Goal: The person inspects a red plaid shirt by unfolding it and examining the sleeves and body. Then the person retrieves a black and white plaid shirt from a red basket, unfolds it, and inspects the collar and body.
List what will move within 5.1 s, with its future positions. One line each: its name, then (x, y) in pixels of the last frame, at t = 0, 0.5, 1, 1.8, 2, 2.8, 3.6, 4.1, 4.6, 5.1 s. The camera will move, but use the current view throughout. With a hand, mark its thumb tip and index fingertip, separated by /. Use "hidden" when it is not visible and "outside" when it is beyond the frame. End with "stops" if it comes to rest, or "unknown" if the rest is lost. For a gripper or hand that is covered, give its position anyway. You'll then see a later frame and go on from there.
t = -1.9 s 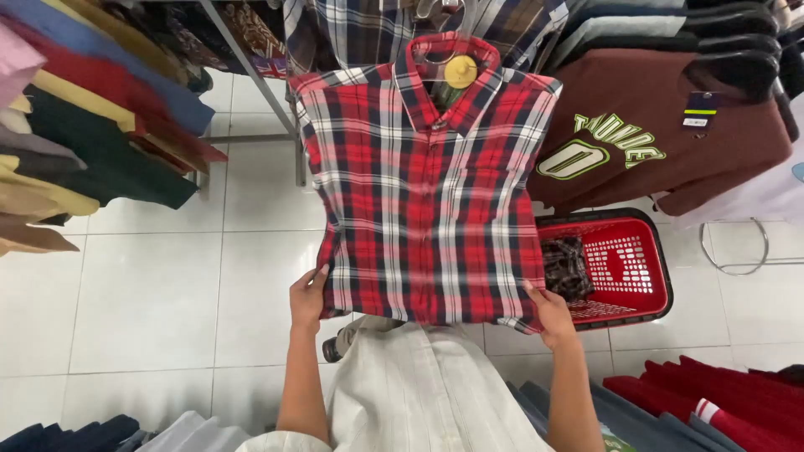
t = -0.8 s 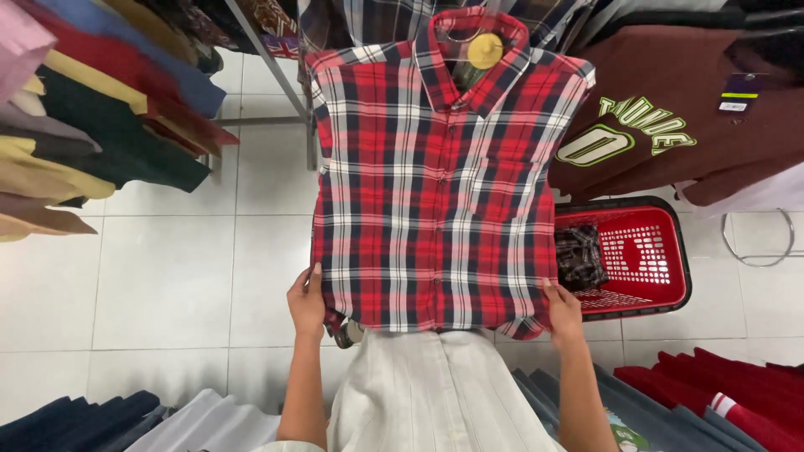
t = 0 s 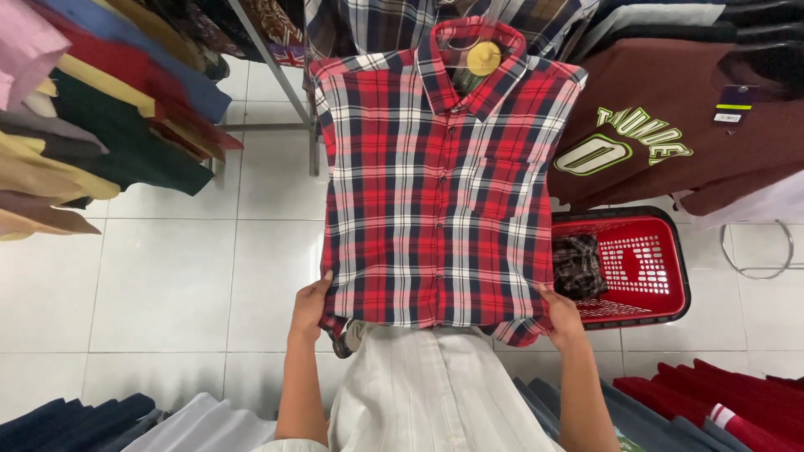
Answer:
red plaid shirt: (442, 188) (440, 200) (447, 177) (440, 177) (438, 171) (424, 126) (420, 112) (425, 134) (461, 149) (454, 154)
left hand: (336, 270)/(339, 277) (329, 267)/(329, 271) (315, 245)/(317, 237) (357, 313)/(355, 316) (341, 298)/(344, 300) (356, 321)/(352, 325) (397, 280)/(397, 278) (485, 167)/(490, 177) (501, 211)/(515, 215) (478, 252)/(494, 253)
right hand: (540, 284)/(537, 289) (541, 282)/(539, 282) (602, 255)/(591, 241) (500, 312)/(498, 322) (500, 307)/(497, 312) (501, 260)/(501, 255) (553, 97)/(572, 105) (563, 180)/(594, 191) (590, 147)/(613, 172) (602, 159)/(622, 187)

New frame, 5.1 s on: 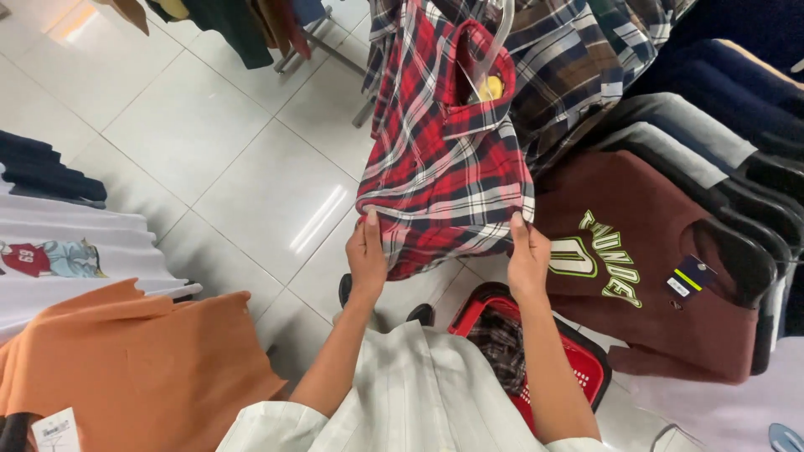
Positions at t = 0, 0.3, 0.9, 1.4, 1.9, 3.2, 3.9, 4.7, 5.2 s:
red plaid shirt: (440, 157) (445, 158) (456, 162) (438, 155) (453, 167) (455, 163) (451, 163) (452, 165) (457, 159)
left hand: (369, 222)/(386, 237) (392, 236)/(404, 243) (397, 219)/(410, 247) (422, 256)/(449, 275) (402, 248)/(422, 259) (396, 244)/(397, 280) (412, 257)/(405, 289) (417, 261)/(415, 298) (415, 258)/(415, 265)
right hand: (518, 218)/(517, 252) (516, 221)/(516, 256) (516, 239)/(512, 273) (456, 263)/(470, 305) (486, 260)/(491, 292) (500, 262)/(502, 297) (480, 274)/(487, 309) (446, 276)/(455, 307) (468, 282)/(469, 296)

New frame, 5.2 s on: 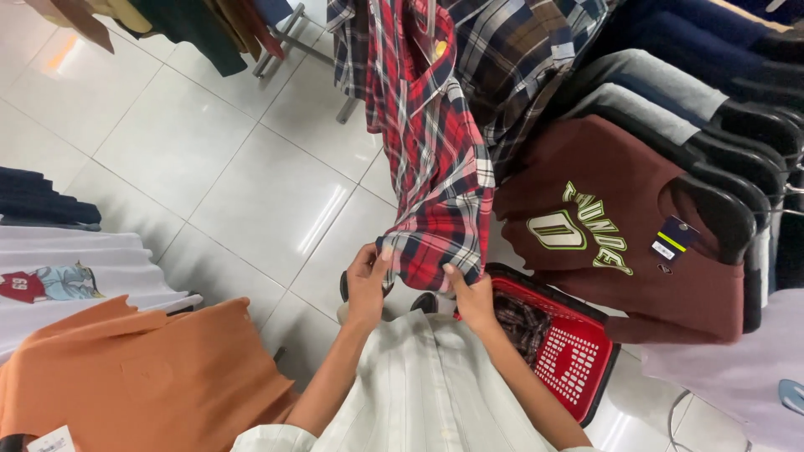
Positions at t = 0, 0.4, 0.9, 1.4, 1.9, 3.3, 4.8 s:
left hand: (389, 248)/(391, 255) (403, 259)/(402, 294) (394, 236)/(399, 257) (401, 247)/(396, 277) (406, 230)/(413, 233) (393, 233)/(391, 270) (416, 246)/(413, 284)
right hand: (448, 267)/(450, 281) (432, 261)/(440, 288) (453, 272)/(455, 265) (476, 260)/(477, 281) (473, 246)/(470, 250) (490, 250)/(483, 281) (464, 254)/(461, 292)

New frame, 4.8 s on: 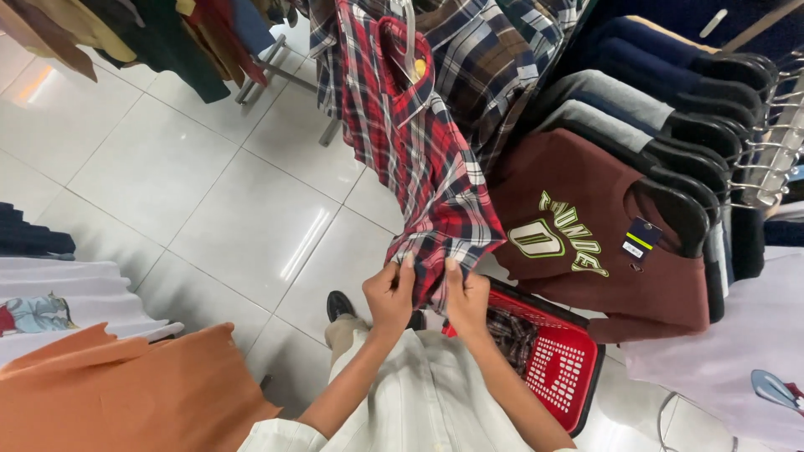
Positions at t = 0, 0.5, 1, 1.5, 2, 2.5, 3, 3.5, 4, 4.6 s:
left hand: (404, 256)/(403, 294) (388, 235)/(401, 266) (399, 252)/(405, 290) (397, 253)/(412, 277) (385, 241)/(392, 273) (406, 266)/(408, 302) (385, 230)/(399, 255) (415, 258)/(422, 290) (392, 225)/(408, 248) (397, 250)/(416, 274)
right hand: (450, 262)/(450, 299) (459, 268)/(462, 297) (485, 263)/(479, 300) (471, 258)/(464, 302) (468, 261)/(469, 295) (456, 273)/(450, 309) (441, 273)/(432, 281) (446, 272)/(441, 303) (454, 260)/(452, 285) (472, 249)/(469, 275)

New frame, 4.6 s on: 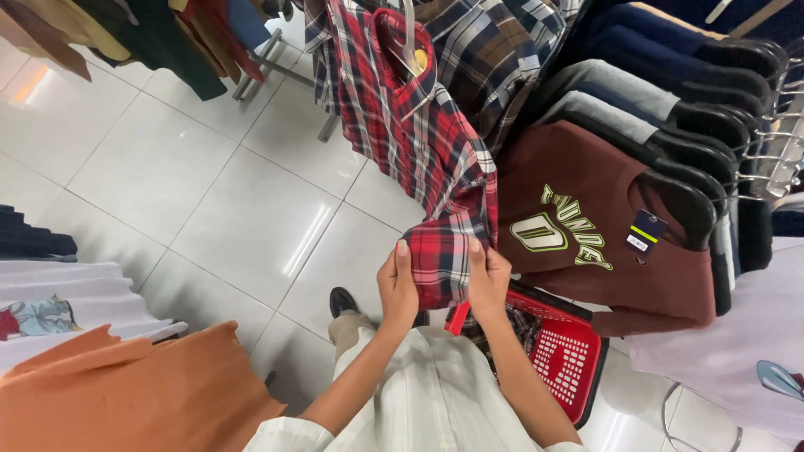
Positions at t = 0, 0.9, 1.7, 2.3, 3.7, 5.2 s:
red plaid shirt: (425, 148) (428, 150) (427, 142) (431, 142) (432, 136) (339, 17)
left hand: (397, 248)/(418, 272) (402, 245)/(416, 274) (402, 244)/(409, 276) (426, 282)/(430, 299) (435, 289)/(432, 308) (250, 10)/(267, 15)
right hand: (474, 245)/(471, 271) (462, 253)/(453, 242) (468, 254)/(464, 273) (436, 275)/(448, 300) (477, 262)/(464, 288) (382, 277)/(383, 279)

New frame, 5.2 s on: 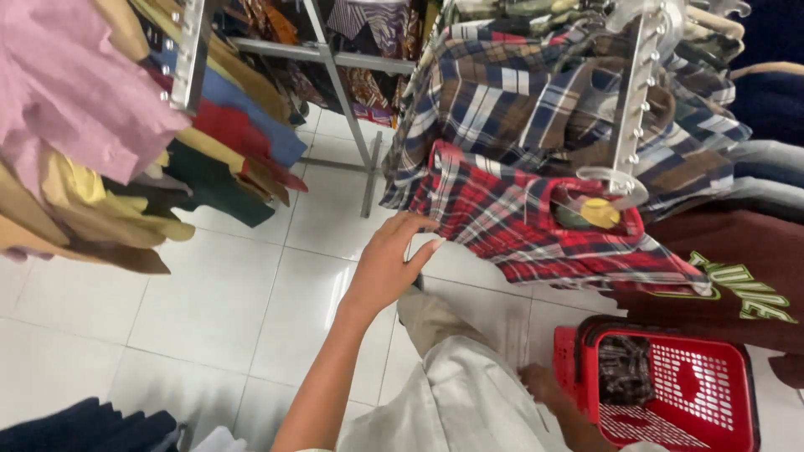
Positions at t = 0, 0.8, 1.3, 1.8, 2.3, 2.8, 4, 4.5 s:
red plaid shirt: (546, 226) (488, 196) (413, 200) (396, 264) (349, 290) (344, 335) (289, 382) (282, 379)
left hand: (438, 241)/(438, 228) (426, 242)/(432, 238) (391, 263)/(387, 264) (387, 291)/(358, 298) (371, 261)/(341, 268) (363, 275)/(328, 286) (333, 318)/(297, 332) (325, 321)/(295, 336)
right hand: (524, 378)/(520, 376) (430, 245)/(421, 246) (419, 334)/(419, 312) (427, 335)/(421, 322) (410, 342)/(397, 320) (402, 360)/(387, 347) (372, 364)/(359, 358) (361, 379)/(352, 375)

